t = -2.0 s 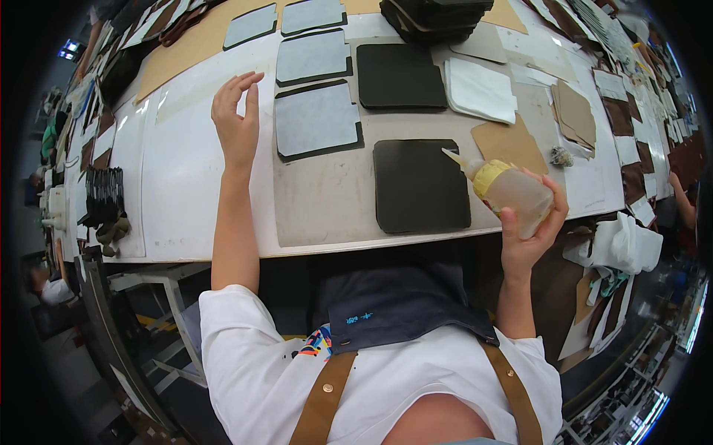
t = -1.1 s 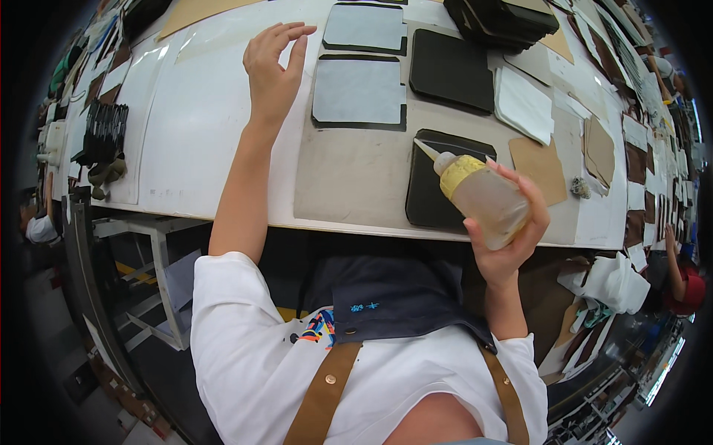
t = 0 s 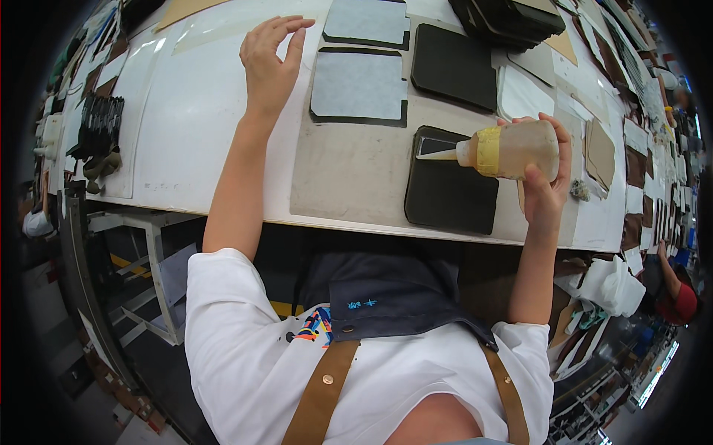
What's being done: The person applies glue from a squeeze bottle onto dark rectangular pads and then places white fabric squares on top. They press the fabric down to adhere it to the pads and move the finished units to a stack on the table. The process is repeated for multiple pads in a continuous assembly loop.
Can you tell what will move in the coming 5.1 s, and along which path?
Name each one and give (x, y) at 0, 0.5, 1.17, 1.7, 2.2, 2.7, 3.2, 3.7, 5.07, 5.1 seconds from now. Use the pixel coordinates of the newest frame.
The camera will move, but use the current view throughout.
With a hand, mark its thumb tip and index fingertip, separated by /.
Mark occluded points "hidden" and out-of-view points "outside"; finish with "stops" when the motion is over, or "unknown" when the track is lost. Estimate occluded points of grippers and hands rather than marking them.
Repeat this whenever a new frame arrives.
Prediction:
glue squeeze bottle with yellow band: (508, 150) (503, 192) (573, 167) (571, 174) (571, 194) (571, 209) (568, 211) (564, 241) (472, 286) (468, 286)
right hand: (528, 167)/(540, 112) (534, 212)/(529, 139) (597, 182)/(593, 146) (588, 189)/(591, 147) (581, 217)/(596, 163) (581, 234)/(596, 175) (579, 238)/(589, 172) (584, 265)/(587, 208) (434, 314)/(518, 294) (428, 314)/(512, 293)

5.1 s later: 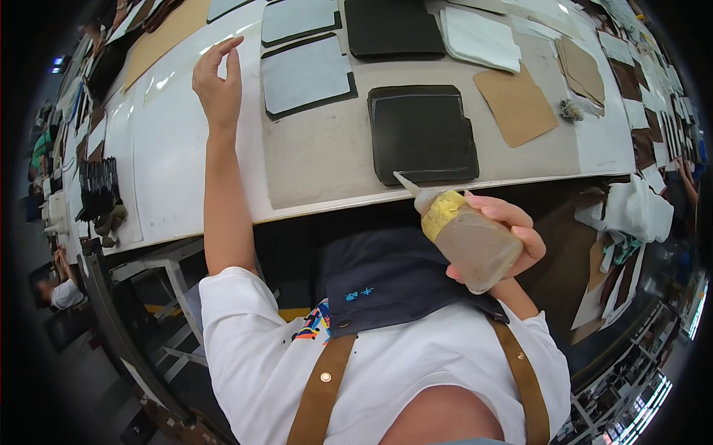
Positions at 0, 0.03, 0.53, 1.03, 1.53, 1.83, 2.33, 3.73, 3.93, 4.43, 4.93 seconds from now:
glue squeeze bottle with yellow band: (466, 236) (461, 237) (587, 141) (571, 130) stops
white fabric square: (481, 39) (481, 39) (481, 39) (481, 39) (478, 33) (537, 23) (556, 14) (554, 33) (479, 57) (460, 92) (452, 112)
left hand: (234, 50)/(242, 38) (234, 50)/(242, 38) (234, 51)/(241, 39) (244, 44)/(253, 32) (452, 72)/(467, 63) (464, 83)/(474, 63) (499, 72)/(497, 51) (498, 14)/(512, 53) (431, 18)/(486, 72) (437, 52)/(468, 60) (421, 94)/(412, 72)
right hand: (435, 276)/(518, 233) (429, 278)/(510, 232) (609, 171)/(604, 148) (504, 71)/(506, 54) (475, 50)/(477, 51) (559, 27)/(555, 27) (572, 13)/(568, 13) (547, 54)/(540, 40) (454, 112)/(461, 117) (479, 103)/(486, 86) (493, 105)/(488, 103)

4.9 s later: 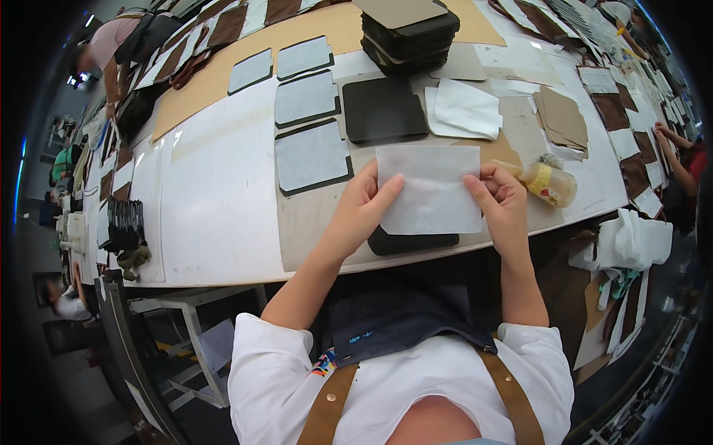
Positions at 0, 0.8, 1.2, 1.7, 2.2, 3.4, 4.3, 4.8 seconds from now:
white fabric square: (429, 190) (411, 207) stops
left hand: (403, 177)/(399, 154) (382, 214)/(376, 193) stops
right hand: (468, 178)/(465, 176) (443, 193)/(448, 196) (443, 194)/(448, 195) (441, 200)/(438, 185) (441, 200)/(441, 185) (441, 209)/(442, 180) (421, 240)/(427, 178) (432, 268)/(446, 203)

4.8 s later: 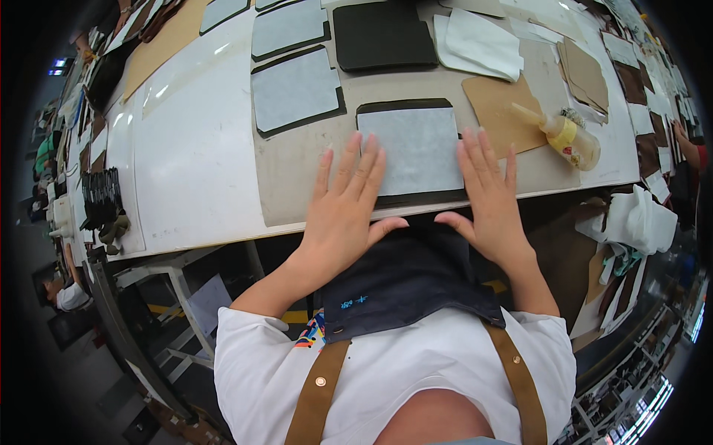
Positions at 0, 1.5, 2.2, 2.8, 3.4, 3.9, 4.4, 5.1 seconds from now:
glue squeeze bottle with yellow band: (572, 141) (572, 141) (572, 141) (580, 141) (583, 149) (625, 177) (555, 155) (527, 160)
dark rectangular pad: (410, 151) (368, 146) (228, 51) (221, 50) stops
white fabric square: (411, 151) (370, 146) (228, 49) (220, 48) stops
tan cardboard template: (505, 113) (505, 113) (505, 113) (505, 113) (505, 113) (507, 131) (501, 130) (501, 130)
left hand: (403, 229)/(388, 154) (325, 140)/(324, 147) (200, 59)/(200, 60) (240, 72)/(228, 58) (444, 168)/(455, 117) (495, 198)/(495, 148) (347, 94)/(362, 81) (307, 87)/(326, 77)
right hand: (436, 220)/(456, 147) (445, 195)/(452, 190) (587, 148)/(605, 140) (599, 156)/(593, 143) (608, 161)/(599, 144) (640, 201)/(629, 174) (556, 169)/(582, 139) (523, 172)/(574, 148)

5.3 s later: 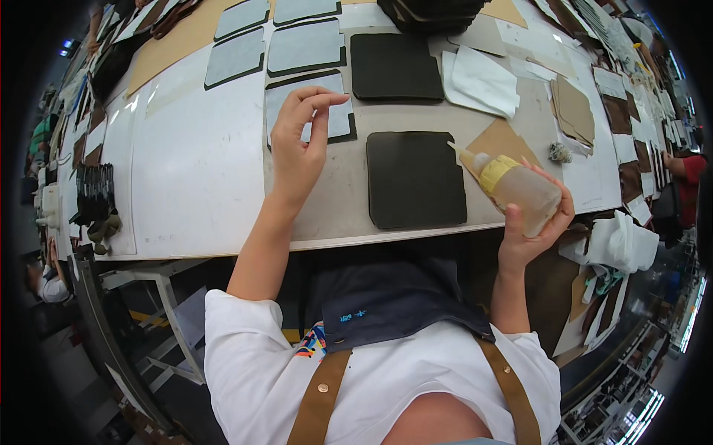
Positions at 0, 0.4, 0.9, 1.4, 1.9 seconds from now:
glue squeeze bottle with yellow band: (517, 191) (490, 192) (445, 192) (465, 137) (450, 124)
right hand: (506, 202)/(558, 181) (469, 209)/(536, 178) (423, 214)/(493, 169) (485, 155)/(513, 97) (473, 138)/(491, 78)

